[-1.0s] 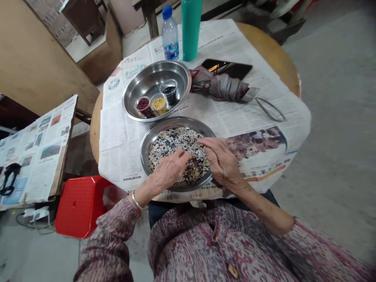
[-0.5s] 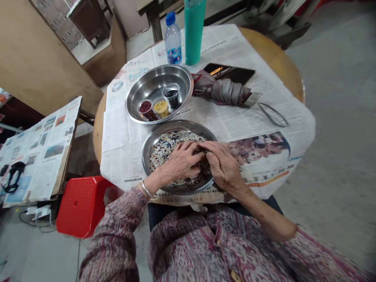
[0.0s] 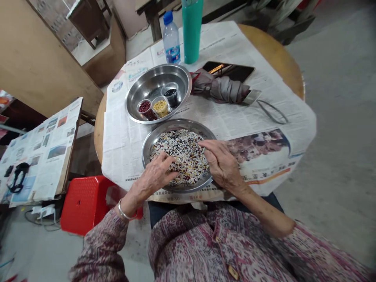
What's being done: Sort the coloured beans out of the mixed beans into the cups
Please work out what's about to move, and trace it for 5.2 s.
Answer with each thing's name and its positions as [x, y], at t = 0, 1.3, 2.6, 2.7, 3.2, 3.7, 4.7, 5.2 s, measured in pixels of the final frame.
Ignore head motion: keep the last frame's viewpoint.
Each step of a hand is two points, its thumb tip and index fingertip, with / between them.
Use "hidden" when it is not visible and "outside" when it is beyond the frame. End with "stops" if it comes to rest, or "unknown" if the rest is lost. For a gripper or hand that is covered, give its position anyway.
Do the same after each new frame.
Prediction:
left hand: [174, 170]/[176, 164] [195, 156]/[201, 153] [174, 171]/[170, 155] [177, 171]/[179, 161] [182, 153]/[173, 136] [197, 174]/[203, 167] [188, 151]/[194, 148] [200, 156]/[204, 149]

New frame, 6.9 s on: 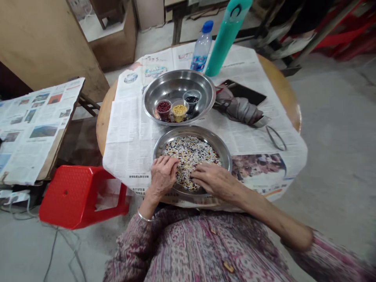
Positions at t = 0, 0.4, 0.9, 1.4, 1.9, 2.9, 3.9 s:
left hand: [176, 163]/[179, 163] [168, 162]/[174, 156] [169, 162]/[176, 157] [169, 163]/[177, 158] [168, 162]/[176, 158] [168, 161]/[171, 150] [186, 161]/[191, 155]
right hand: [194, 177]/[194, 179] [175, 170]/[171, 163] [189, 160]/[186, 154] [192, 181]/[189, 185] [179, 163]/[174, 158] [175, 171]/[169, 168] [195, 159]/[190, 157]

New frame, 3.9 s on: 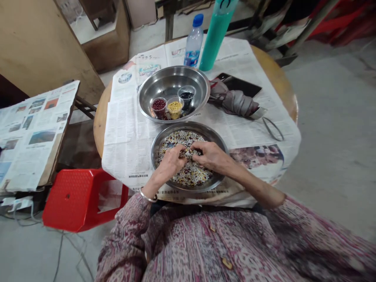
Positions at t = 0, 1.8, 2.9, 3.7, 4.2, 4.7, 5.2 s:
left hand: [184, 158]/[188, 152] [173, 165]/[177, 157] [172, 160]/[176, 161] [164, 159]/[172, 156] [164, 159]/[172, 154] [165, 160]/[173, 155] [164, 159]/[170, 148]

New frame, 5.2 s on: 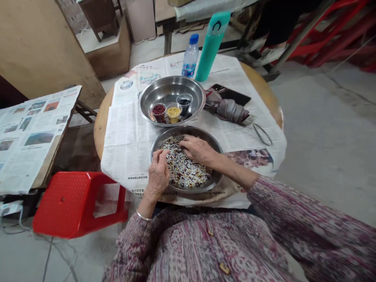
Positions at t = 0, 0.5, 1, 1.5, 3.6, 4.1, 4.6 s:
right hand: [183, 148]/[178, 149] [186, 158]/[182, 160] [172, 159]/[165, 160] [190, 158]/[187, 159] [203, 170]/[200, 171] [203, 168]/[201, 171] [209, 165]/[205, 159]

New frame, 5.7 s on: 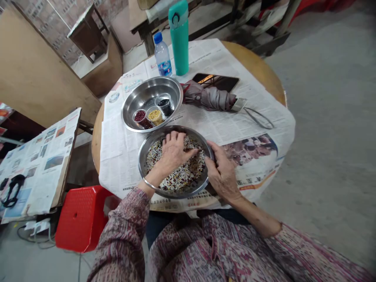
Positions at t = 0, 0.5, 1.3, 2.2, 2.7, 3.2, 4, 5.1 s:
left hand: [192, 149]/[184, 138] [170, 167]/[174, 168] [185, 157]/[183, 142] [183, 182]/[188, 176] [157, 156]/[163, 156] [182, 161]/[192, 158] [189, 157]/[194, 152] [178, 160]/[180, 151]
right hand: [207, 156]/[204, 141] [206, 160]/[195, 163] stops

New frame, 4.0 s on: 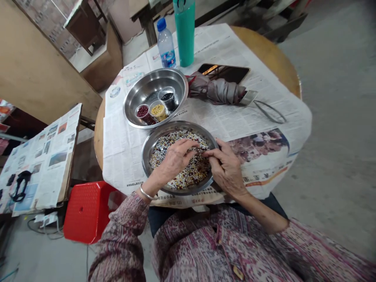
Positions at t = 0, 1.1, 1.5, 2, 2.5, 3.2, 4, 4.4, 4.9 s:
left hand: [194, 153]/[199, 148] [182, 156]/[184, 147] [184, 161]/[190, 163] [196, 167]/[203, 162] [175, 163]/[173, 155] [198, 153]/[202, 142] [172, 168]/[172, 161] [183, 156]/[188, 150] [183, 150]/[172, 135]
right hand: [209, 155]/[201, 157] [208, 156]/[200, 158] [208, 155]/[200, 157] [211, 153]/[202, 151] [210, 153]/[202, 149] stops

